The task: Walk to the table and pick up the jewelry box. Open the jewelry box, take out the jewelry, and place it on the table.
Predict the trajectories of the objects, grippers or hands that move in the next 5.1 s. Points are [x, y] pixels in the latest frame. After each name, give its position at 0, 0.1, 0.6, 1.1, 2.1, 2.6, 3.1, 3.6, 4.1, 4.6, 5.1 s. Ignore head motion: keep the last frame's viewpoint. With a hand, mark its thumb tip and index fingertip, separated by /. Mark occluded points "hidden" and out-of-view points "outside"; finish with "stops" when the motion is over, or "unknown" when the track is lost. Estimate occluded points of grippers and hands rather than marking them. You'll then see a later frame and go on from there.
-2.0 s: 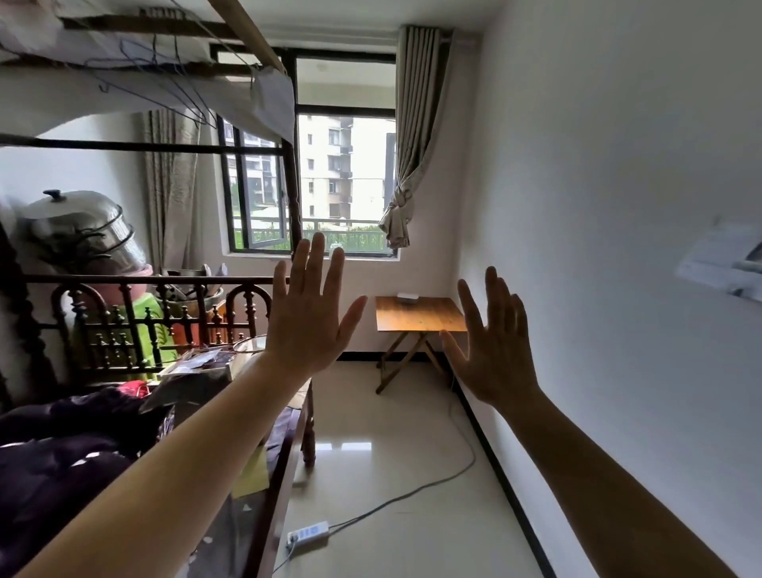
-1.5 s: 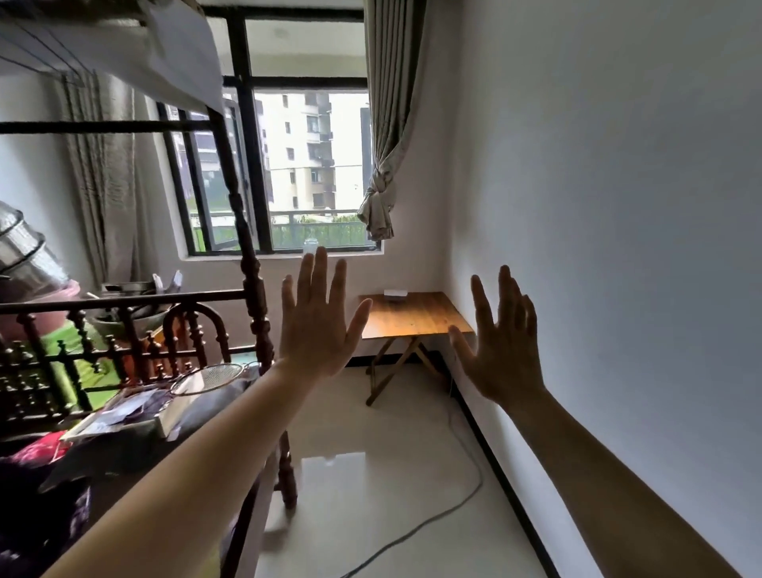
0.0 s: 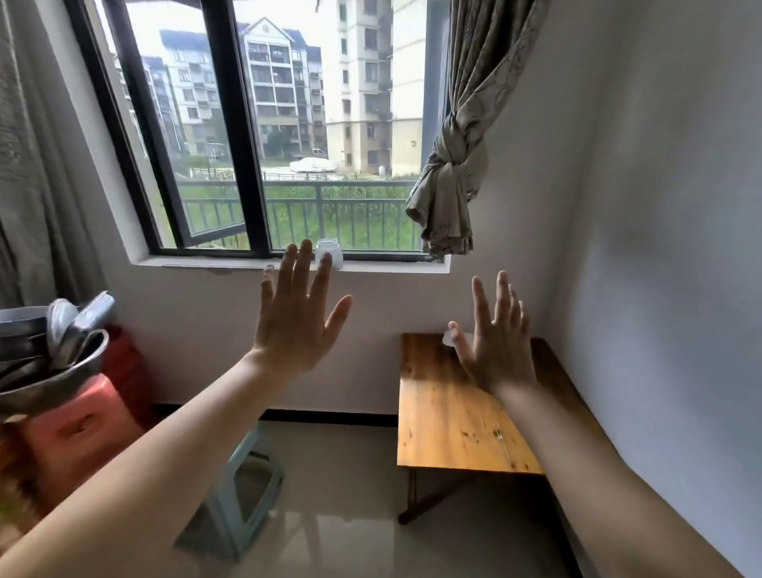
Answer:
clear jewelry box with white lid: [449, 338] [449, 338] [449, 338] [449, 338] [463, 339] [470, 357] [463, 381] [465, 379] [460, 375] stops
left hand: [345, 296]/[323, 252] [338, 282]/[318, 245] [378, 260]/[371, 246] [444, 276]/[446, 264] [452, 330]/[446, 327] [458, 351]/[454, 343] [452, 379]/[445, 364] [448, 378]/[458, 365] [448, 345]/[449, 347] [442, 352]/[440, 358] [438, 362]/[435, 367]
right hand: [453, 325]/[480, 279] [431, 316]/[451, 272] [443, 297]/[458, 267] [498, 300]/[520, 283] [479, 346]/[496, 344] [482, 363]/[491, 363] [476, 388]/[487, 389] [477, 384]/[485, 391] [476, 384]/[486, 388] [473, 376]/[489, 375] [462, 371]/[463, 371]

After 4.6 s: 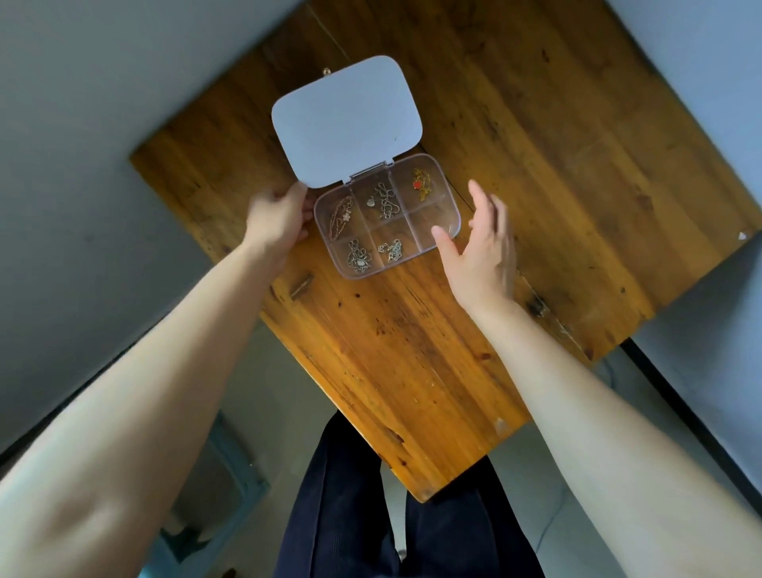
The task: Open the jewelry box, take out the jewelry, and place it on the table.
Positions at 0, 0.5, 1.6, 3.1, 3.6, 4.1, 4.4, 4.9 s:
silver necklace with round pale pendant: [383, 200] hidden [468, 246] [465, 304] [466, 312] stops
thin necklace with star pendant: [342, 216] [342, 216] hidden [389, 330] [396, 347] stops
silver chain necklace with white pendant: [358, 255] [358, 255] [358, 255] [358, 255] [358, 255] [374, 276] [385, 290] [406, 317]
small silver chain necklace: [391, 250] [391, 250] [391, 250] [391, 250] [391, 250] [391, 250] [413, 259] [460, 278]
left hand: [305, 182]/[306, 192] [321, 232]/[319, 235] [333, 229]/[348, 229] [403, 330]/[392, 320] [340, 253]/[341, 254] [343, 252]/[351, 257] [361, 245]/[363, 249] [395, 308]/[394, 305]
right hand: [437, 222]/[469, 184] [387, 199]/[384, 189] [482, 214]/[476, 209] [479, 314]/[478, 302] [436, 242]/[430, 224] [406, 234]/[394, 231] [393, 229]/[395, 227] [463, 282]/[464, 280]

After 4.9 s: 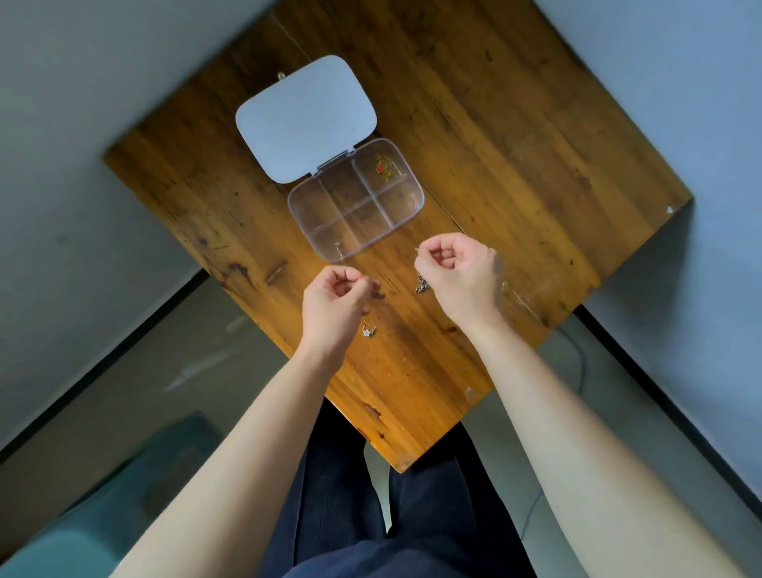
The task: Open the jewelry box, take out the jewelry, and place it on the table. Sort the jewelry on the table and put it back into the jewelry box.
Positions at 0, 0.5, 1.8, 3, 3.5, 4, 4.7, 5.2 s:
gold necklace with red pendant: [382, 168] [382, 168] [399, 154] [407, 262] [407, 262] [407, 262] [408, 258] [403, 247]
silver necklace with round pale pendant: [421, 286] [421, 286] [421, 286] [421, 286] [421, 286] [452, 284] [456, 280] [455, 273]
silver chain necklace with white pendant: [374, 292] [370, 298] [370, 298] [370, 298] [398, 326] [384, 302] [381, 304] [379, 306]
small silver chain necklace: [419, 251] [415, 297] [415, 297] [415, 297] [419, 318] [441, 320] stops
left hand: [362, 282]/[361, 279] [343, 280]/[335, 262] [353, 269]/[337, 252] [367, 332]/[346, 297] [388, 328]/[390, 320] [376, 300]/[378, 298] [406, 270]/[402, 266] [399, 268]/[400, 266]
right hand: [421, 254]/[422, 251] [425, 264]/[420, 253] [402, 145]/[407, 144] [420, 325]/[425, 296] [431, 325]/[436, 327] [482, 281]/[482, 288] [456, 287]/[464, 262] [466, 269]/[465, 268]

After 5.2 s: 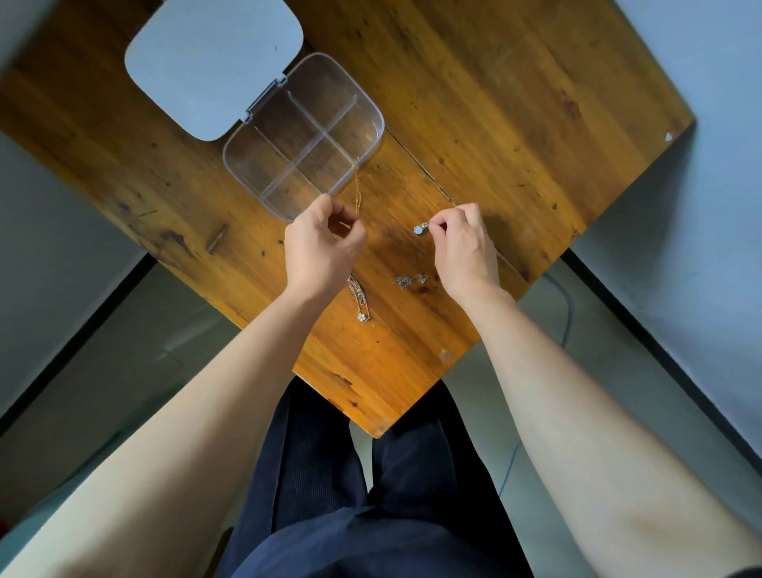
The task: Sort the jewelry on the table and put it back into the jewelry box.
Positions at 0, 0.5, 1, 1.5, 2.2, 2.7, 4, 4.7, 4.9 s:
gold necklace with red pendant: [357, 200] [271, 108] [194, 102] [175, 119] [223, 132] [251, 160] stops
silver necklace with round pale pendant: [421, 228] [412, 127] [295, 74] [302, 151] stops
silver chain necklace with white pendant: [350, 281] [350, 281] [350, 281] [350, 281] [350, 281] [350, 281] [322, 237] [330, 248] [332, 251]
small silver chain necklace: [412, 280] [412, 280] [412, 280] [412, 280] [412, 280] [412, 280] [398, 262] [391, 213] [386, 175]
left hand: [354, 226]/[355, 224] [235, 101]/[238, 83] [138, 81]/[139, 61] [114, 75]/[117, 47] [190, 100]/[198, 81] [302, 231]/[306, 215] [297, 206]/[302, 211] [345, 218]/[329, 203] [331, 213]/[331, 221]
right hand: [435, 222]/[436, 220] [433, 131]/[425, 125] [307, 48]/[301, 32] [311, 131]/[291, 116] [329, 143]/[318, 128] [402, 231]/[394, 218] [403, 235]/[402, 238] [409, 149]/[405, 149] [407, 112]/[401, 113]

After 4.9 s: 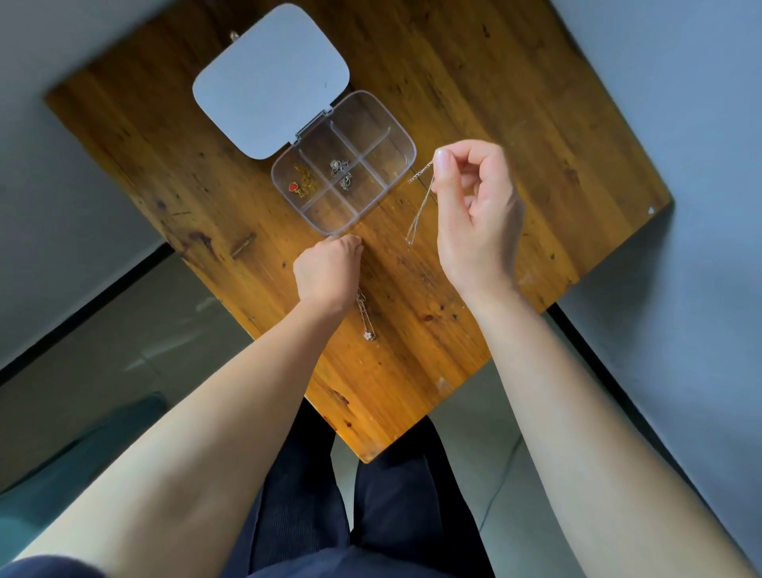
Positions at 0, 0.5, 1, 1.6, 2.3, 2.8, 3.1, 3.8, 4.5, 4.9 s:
thin necklace with star pendant: [364, 317] [364, 317] [364, 317] [364, 317] [364, 317] [364, 317] [364, 317] [365, 297] [549, 213] [542, 213]
silver chain necklace with white pendant: [350, 270] [350, 277] [349, 277] [310, 145] [307, 175] [317, 219] stops
small silver chain necklace: [419, 206] [395, 120] [376, 118] [376, 144] stops
left hand: [354, 236]/[351, 244] [339, 253]/[336, 253] [338, 247]/[332, 241] [272, 90]/[273, 73] [276, 117]/[277, 102] [300, 203]/[306, 190] [312, 248]/[308, 229] [312, 301]/[309, 279] [395, 274]/[401, 242] [396, 248]/[397, 234]
right hand: [450, 156]/[443, 156] [439, 36]/[431, 41] [393, 74]/[386, 76] [350, 230]/[344, 196] [355, 213]/[356, 196] [360, 212]/[354, 191] [376, 263]/[382, 236] [376, 306]/[374, 306] [570, 217]/[559, 214] [507, 208]/[512, 207]

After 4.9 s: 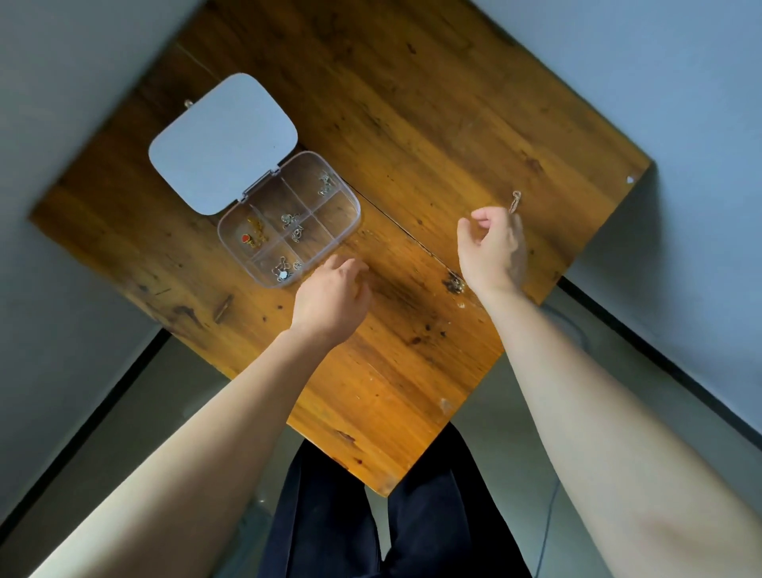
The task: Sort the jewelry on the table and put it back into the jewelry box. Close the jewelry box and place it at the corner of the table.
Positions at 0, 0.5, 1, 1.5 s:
left hand: [364, 281]/[364, 267] [176, 162]/[141, 187] [187, 224]/[194, 210] [248, 272]/[220, 246]
right hand: [467, 217]/[474, 214] [354, 189]/[356, 184] [353, 195]/[351, 199] [360, 195]/[347, 203]

